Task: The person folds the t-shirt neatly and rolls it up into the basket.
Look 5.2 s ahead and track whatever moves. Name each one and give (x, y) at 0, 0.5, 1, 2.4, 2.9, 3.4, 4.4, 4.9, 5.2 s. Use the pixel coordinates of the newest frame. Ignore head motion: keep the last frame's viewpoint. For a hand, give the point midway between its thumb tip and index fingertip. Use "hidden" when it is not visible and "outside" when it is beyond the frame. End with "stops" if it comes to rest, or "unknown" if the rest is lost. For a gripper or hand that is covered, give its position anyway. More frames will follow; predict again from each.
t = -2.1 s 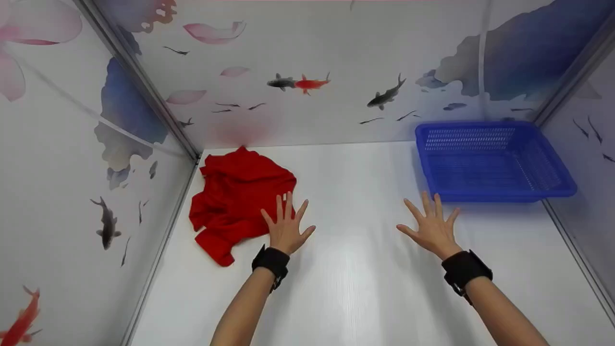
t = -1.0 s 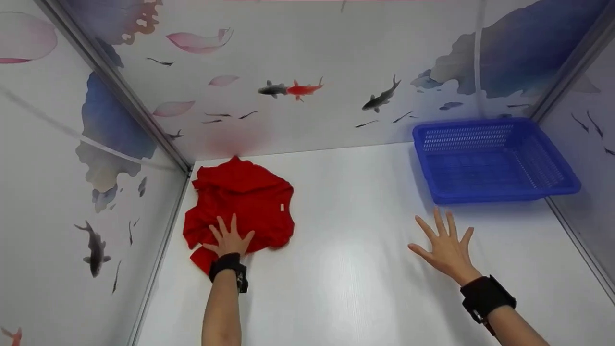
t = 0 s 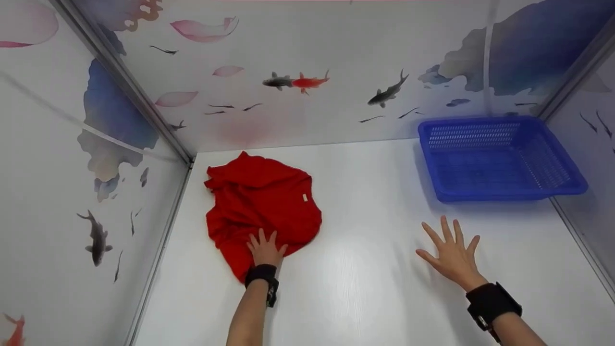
red t-shirt: (262, 207) (317, 215) hidden (360, 242) (357, 243) (356, 242) (350, 248) (352, 247) (345, 237)
left hand: (286, 239) (342, 256) unknown
right hand: (424, 239) (416, 242) (416, 240) (453, 247) (436, 213) (438, 212) (393, 198) (391, 198) (404, 177)

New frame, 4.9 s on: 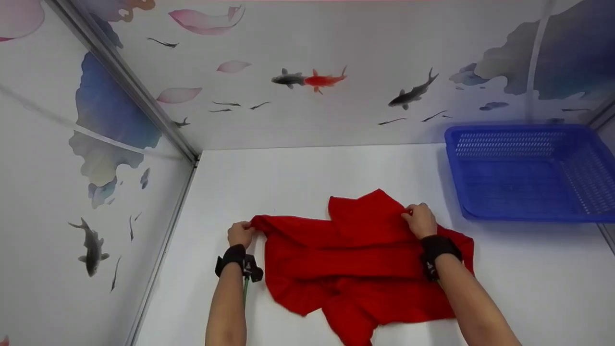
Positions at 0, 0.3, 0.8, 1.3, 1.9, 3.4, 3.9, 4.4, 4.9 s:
red t-shirt: (363, 262) (356, 254) (355, 233) (361, 236) (362, 237) (358, 255) (348, 251) (343, 242) (345, 244)
left hand: (259, 225) (242, 211) (262, 176) (270, 219) (297, 282) (272, 258) (275, 248) (272, 239) (280, 241)
right hand: (409, 212) (426, 190) (434, 178) (436, 215) (479, 290) (464, 271) (403, 259) (397, 252) (418, 229)

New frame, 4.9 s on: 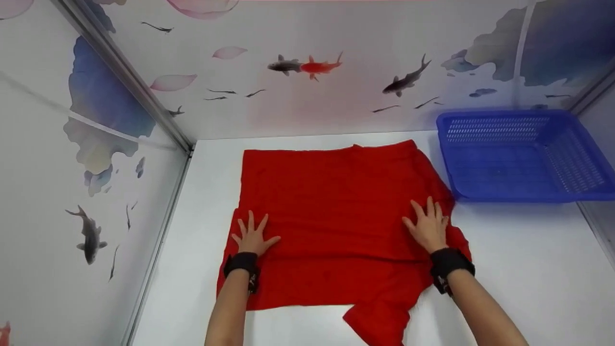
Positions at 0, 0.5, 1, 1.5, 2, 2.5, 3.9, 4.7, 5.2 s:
red t-shirt: (341, 229) (338, 227) (336, 225) (339, 224) (341, 224) (340, 222) (341, 224) (341, 211) (340, 202)
left hand: (278, 227) (274, 225) (274, 226) (261, 265) (254, 297) (240, 300) (224, 298) (219, 248) (226, 225)
right hand: (412, 212) (408, 201) (408, 199) (447, 255) (421, 272) (456, 307) (456, 296) (461, 268) (454, 240)

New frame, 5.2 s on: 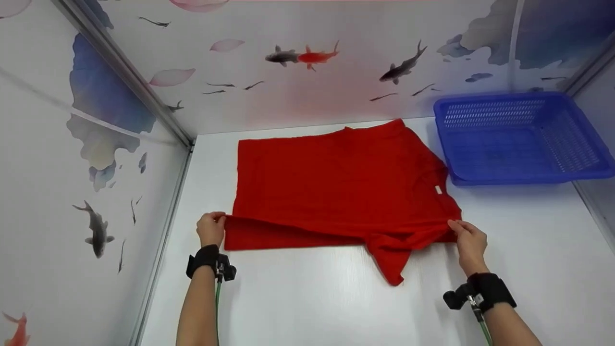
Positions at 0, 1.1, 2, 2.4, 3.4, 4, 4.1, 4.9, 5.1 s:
left hand: (230, 216) (292, 223) (380, 255) (391, 269) (364, 179) (369, 173) (371, 175) (321, 201) (277, 218)
right hand: (453, 223) (433, 231) (395, 233) (408, 227) (421, 174) (416, 167) (415, 167) (432, 202) (451, 218)

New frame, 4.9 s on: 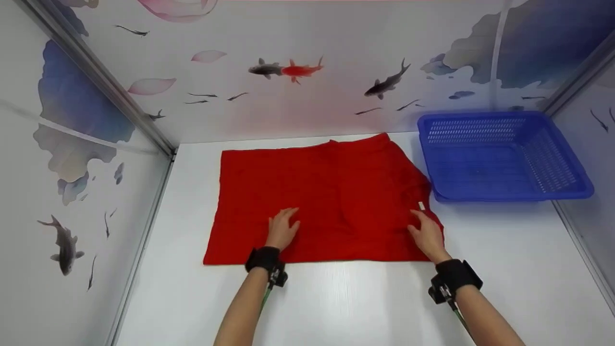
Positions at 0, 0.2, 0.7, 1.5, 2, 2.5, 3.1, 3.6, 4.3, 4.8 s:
red t-shirt: (324, 204) (324, 204) (325, 205) (331, 231) (332, 236) (329, 237) (329, 237) (328, 238) (332, 239) (328, 235)
left hand: (304, 216) (258, 233) (220, 256) (218, 287) (210, 282) (218, 229) (233, 192) (240, 178) (239, 176) (235, 178)
right hand: (414, 219) (432, 235) (441, 251) (453, 285) (454, 280) (419, 219) (404, 183) (405, 167) stops

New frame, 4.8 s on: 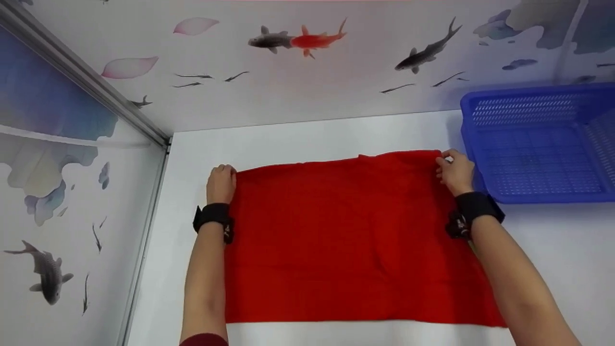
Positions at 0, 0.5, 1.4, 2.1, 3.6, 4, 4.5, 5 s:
red t-shirt: (352, 240) (351, 246) (350, 257) stops
left hand: (240, 175) (237, 198) (237, 240) (323, 198) (387, 225) (386, 269) (393, 279) (379, 287)
right hand: (441, 159) (450, 175) (462, 229) (450, 193) (452, 231) (455, 275) (449, 262) (458, 295)

